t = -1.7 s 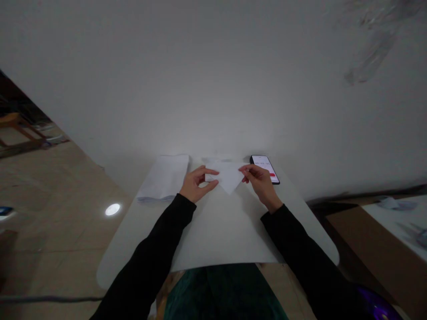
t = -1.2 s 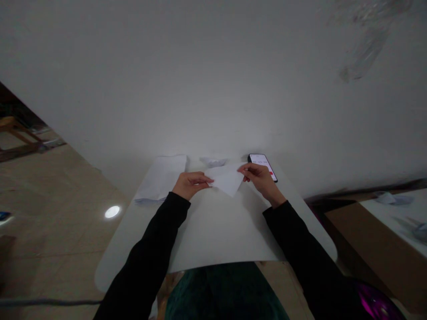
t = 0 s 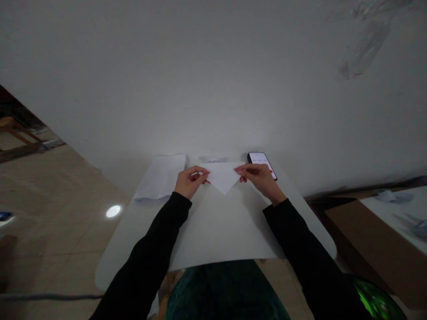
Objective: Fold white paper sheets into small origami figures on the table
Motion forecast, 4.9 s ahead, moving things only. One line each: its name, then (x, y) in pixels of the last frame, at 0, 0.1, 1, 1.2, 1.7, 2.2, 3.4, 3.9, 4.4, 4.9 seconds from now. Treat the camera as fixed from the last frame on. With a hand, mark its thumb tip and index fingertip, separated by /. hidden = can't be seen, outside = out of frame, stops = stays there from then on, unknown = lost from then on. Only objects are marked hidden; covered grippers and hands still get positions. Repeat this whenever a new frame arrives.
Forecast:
folded white paper sheet: (223, 175) (224, 176) (225, 167) (223, 164) (214, 170) (208, 172) (210, 176) (211, 176) (219, 171) (223, 166)
left hand: (209, 175)/(208, 174) (208, 175)/(209, 175) (210, 172)/(210, 172) (210, 171)/(208, 170) (211, 170)/(207, 167) (214, 171)/(223, 170) (216, 175)/(225, 179) (217, 176)/(227, 183) (211, 169)/(214, 174) (209, 169)/(208, 165)
right hand: (238, 172)/(236, 171) (238, 175)/(236, 171) (241, 168)/(239, 170) (239, 168)/(241, 168) (228, 175)/(235, 166) (232, 171)/(223, 179) (224, 180)/(222, 186) (225, 179)/(224, 190) (233, 171)/(231, 178) (237, 170)/(236, 173)

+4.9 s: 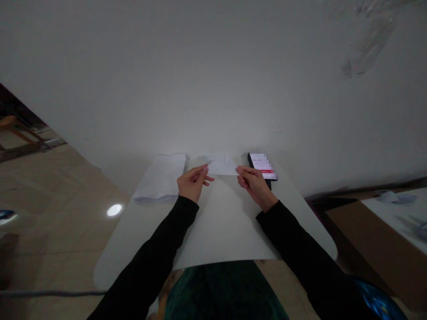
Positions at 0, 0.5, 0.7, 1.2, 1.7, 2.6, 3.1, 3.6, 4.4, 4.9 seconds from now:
folded white paper sheet: (223, 166) (223, 167) (222, 168) (222, 171) (221, 172) (209, 175) (214, 180) (214, 179) (219, 181) (227, 187)
left hand: (208, 169)/(208, 165) (208, 171)/(209, 170) (210, 171)/(207, 167) (214, 176)/(215, 176) (209, 178)/(214, 175) (220, 182)/(213, 168) (215, 176)/(215, 168) (213, 174)/(213, 167) (222, 181)/(217, 171) (226, 189)/(226, 173)
right hand: (237, 170)/(236, 173) (237, 170)/(236, 173) (236, 169)/(233, 172) (235, 170)/(234, 178) (232, 174)/(230, 178) (220, 184)/(216, 186) (222, 181)/(218, 181) (221, 183)/(217, 183) (221, 188)/(220, 179) (226, 185)/(222, 179)

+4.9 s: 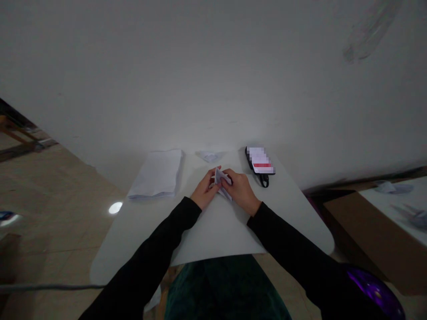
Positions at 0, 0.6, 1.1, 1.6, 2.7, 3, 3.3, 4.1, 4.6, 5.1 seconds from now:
folded white paper sheet: (223, 182) (219, 174) (216, 165) (219, 173) (216, 188) (216, 188) (219, 183) (216, 170) (217, 173) (212, 168)
left hand: (222, 185)/(222, 168) (211, 173)/(199, 177) (209, 170)/(199, 165) (218, 178)/(207, 162) (218, 179)/(214, 181) (219, 180)/(215, 181) (222, 182)/(217, 182) (216, 173)/(215, 173) (221, 177)/(218, 173) (211, 170)/(209, 179)
right hand: (222, 180)/(218, 175) (227, 175)/(221, 168) (224, 179)/(219, 160) (228, 167)/(226, 166) (220, 176)/(219, 175) (220, 177)/(220, 177) (224, 171)/(225, 169) (221, 172)/(222, 179) (224, 170)/(225, 180) (219, 174)/(225, 186)

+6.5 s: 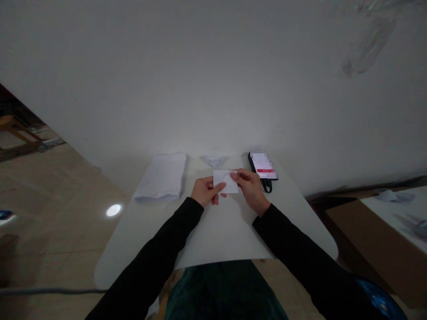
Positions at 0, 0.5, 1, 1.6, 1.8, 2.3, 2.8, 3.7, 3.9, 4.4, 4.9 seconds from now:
folded white paper sheet: (225, 181) (223, 181) (222, 174) (213, 226) (211, 236) (212, 242) (210, 246) (210, 245) (210, 245) (213, 244) (214, 244)
left hand: (228, 184)/(226, 184) (225, 181)/(221, 180) (225, 180)/(221, 185) (215, 246)/(214, 232) (208, 251)/(211, 240) (206, 257)/(211, 246) (200, 241)/(203, 244) (201, 240)/(202, 232) (199, 241)/(204, 232) (205, 246)/(209, 231) (205, 245)/(214, 233)
right hand: (232, 175)/(231, 176) (224, 180)/(227, 186) (231, 174)/(230, 181) (219, 220)/(219, 218) (217, 231)/(217, 225) (221, 261)/(216, 237) (222, 240)/(219, 240) (217, 231)/(220, 239) (217, 230)/(220, 238) (220, 231)/(223, 239) (221, 231)/(223, 238)

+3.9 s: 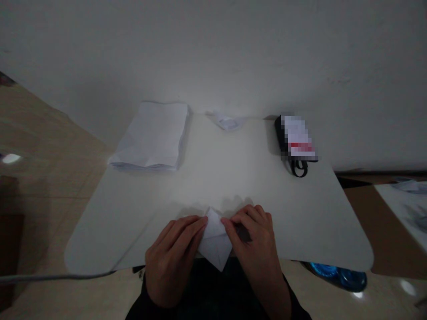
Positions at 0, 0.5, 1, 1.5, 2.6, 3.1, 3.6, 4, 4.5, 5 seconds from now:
folded white paper sheet: (216, 238) (220, 238) (221, 238) (220, 232) (218, 234) (215, 241) (222, 233) (221, 238) (211, 256) (228, 276)
left hand: (200, 231)/(208, 221) (209, 238)/(216, 222) (209, 237)/(222, 225) (213, 236)/(224, 224) (217, 266)/(222, 240) (200, 272)/(200, 245) (223, 265)/(232, 242) (211, 257)/(221, 239) (193, 276)/(209, 269) (204, 251)/(193, 241)
right hand: (226, 219)/(229, 229) (230, 220)/(233, 231) (231, 220)/(234, 230) (226, 251)/(218, 238) (231, 249)/(219, 237) (233, 250)/(220, 236) (234, 249)/(220, 240) (235, 253)/(219, 236) (214, 274)/(202, 258) (240, 275)/(239, 265)

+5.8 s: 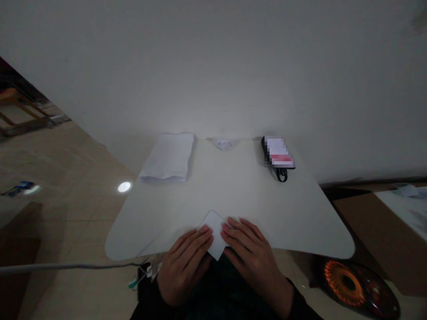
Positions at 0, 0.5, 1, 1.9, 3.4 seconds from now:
left hand: (206, 252)/(216, 240) (207, 238)/(208, 236) (207, 232)/(203, 224) (207, 227)/(210, 222) (212, 231)/(215, 222)
right hand: (227, 247)/(220, 235) (224, 232)/(222, 233) (222, 225)/(226, 231) (221, 223)/(228, 231) (240, 239)/(232, 224)

